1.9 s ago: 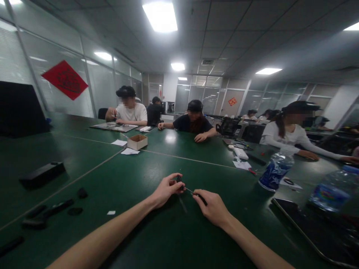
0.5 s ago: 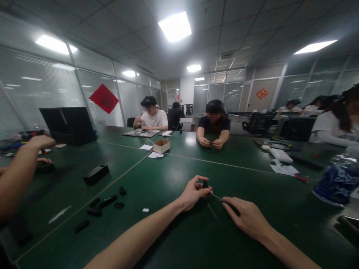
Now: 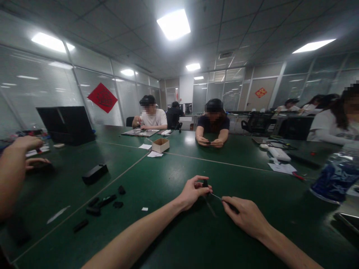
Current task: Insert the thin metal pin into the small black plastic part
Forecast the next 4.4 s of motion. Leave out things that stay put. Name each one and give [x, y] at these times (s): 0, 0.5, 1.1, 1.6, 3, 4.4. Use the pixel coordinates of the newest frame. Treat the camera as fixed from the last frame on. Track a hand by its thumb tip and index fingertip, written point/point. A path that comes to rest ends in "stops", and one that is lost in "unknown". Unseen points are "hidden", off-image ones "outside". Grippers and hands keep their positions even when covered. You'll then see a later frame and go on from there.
thin metal pin tool with black handle: [225, 202] [226, 202] [226, 201] [226, 200] [226, 200] [245, 185]
left hand: [212, 190]/[208, 179] [212, 191]/[209, 180] [211, 188]/[207, 181] [210, 188]/[208, 180] [216, 195]/[211, 179] [218, 195]/[212, 179]
right hand: [225, 203]/[220, 203] [225, 204]/[221, 204] [225, 200]/[221, 203] [225, 199]/[221, 202] [225, 199]/[221, 201] [241, 184]/[237, 190]

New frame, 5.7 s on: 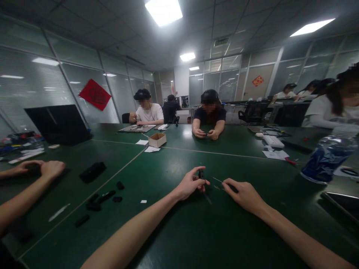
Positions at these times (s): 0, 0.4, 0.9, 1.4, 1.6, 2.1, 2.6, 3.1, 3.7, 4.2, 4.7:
left hand: [206, 183]/[206, 168] [205, 181]/[205, 170] [206, 178]/[208, 177] [209, 179]/[211, 178] [210, 181]/[210, 176] [209, 181]/[210, 179] [209, 180]/[209, 179] [210, 183]/[210, 182] [208, 180]/[207, 178] stops
right hand: [224, 185]/[222, 188] [224, 185]/[222, 188] [224, 186]/[222, 189] [223, 188]/[221, 190] [224, 187]/[221, 189] [223, 188]/[220, 191] stops

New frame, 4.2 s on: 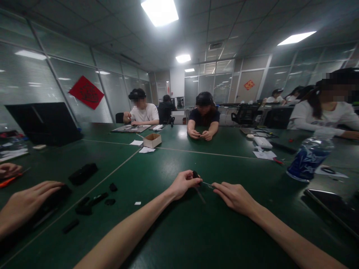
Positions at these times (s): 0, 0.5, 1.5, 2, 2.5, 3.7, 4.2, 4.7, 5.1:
left hand: [202, 180]/[200, 177] [201, 179]/[199, 177] [197, 174]/[199, 172] [200, 177]/[200, 176] [201, 182]/[201, 180] [201, 181]/[201, 179] [198, 175]/[197, 175] [203, 182]/[203, 180] [197, 174]/[198, 172]

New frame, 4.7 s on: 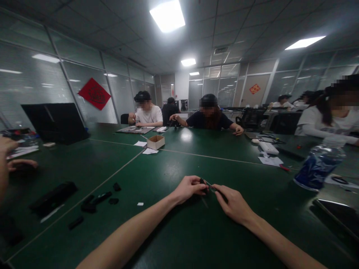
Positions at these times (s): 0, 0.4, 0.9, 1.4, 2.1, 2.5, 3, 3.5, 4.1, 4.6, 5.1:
thin metal pin tool with black handle: [216, 191] [216, 191] [215, 193] [215, 193] [215, 195] [217, 195] [217, 195] [225, 182] [217, 192] stops
left hand: [206, 185]/[206, 183] [200, 177]/[202, 176] [199, 176]/[201, 172] [202, 179]/[203, 176] [201, 180]/[202, 177] [202, 184]/[202, 182] [203, 184]/[203, 183] [207, 188]/[207, 189] [200, 177]/[202, 177] [201, 178]/[202, 175] [203, 180]/[204, 180]
right hand: [217, 193]/[210, 188] [217, 194]/[210, 191] [216, 195]/[210, 192] [216, 196]/[210, 192] [217, 197]/[209, 192] [217, 198]/[209, 193] [216, 196]/[212, 196] [220, 184]/[217, 187] [214, 193]/[211, 195] stops

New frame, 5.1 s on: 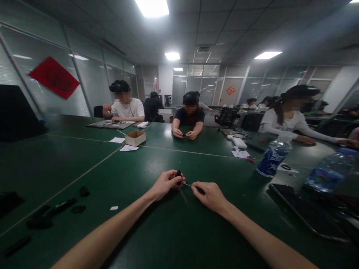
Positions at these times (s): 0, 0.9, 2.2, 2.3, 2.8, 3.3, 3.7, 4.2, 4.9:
small black plastic part: [179, 175] [174, 177] [172, 179] [173, 179] [174, 178] [178, 178] [178, 176] stops
left hand: [183, 177]/[184, 176] [179, 180]/[181, 175] [171, 183]/[179, 177] [172, 183]/[179, 177] [175, 181]/[179, 173] [179, 172]/[181, 176] [179, 173]/[179, 172] [180, 175]/[181, 173] [182, 177]/[183, 175]

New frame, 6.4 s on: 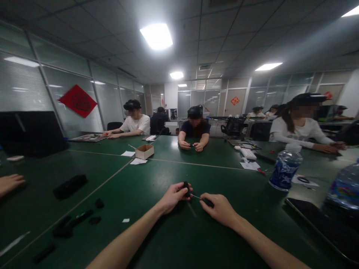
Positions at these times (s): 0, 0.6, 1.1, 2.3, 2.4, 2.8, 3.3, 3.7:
left hand: [189, 188]/[191, 186] [189, 189]/[191, 187] [188, 188]/[191, 186] [186, 188]/[185, 182] stops

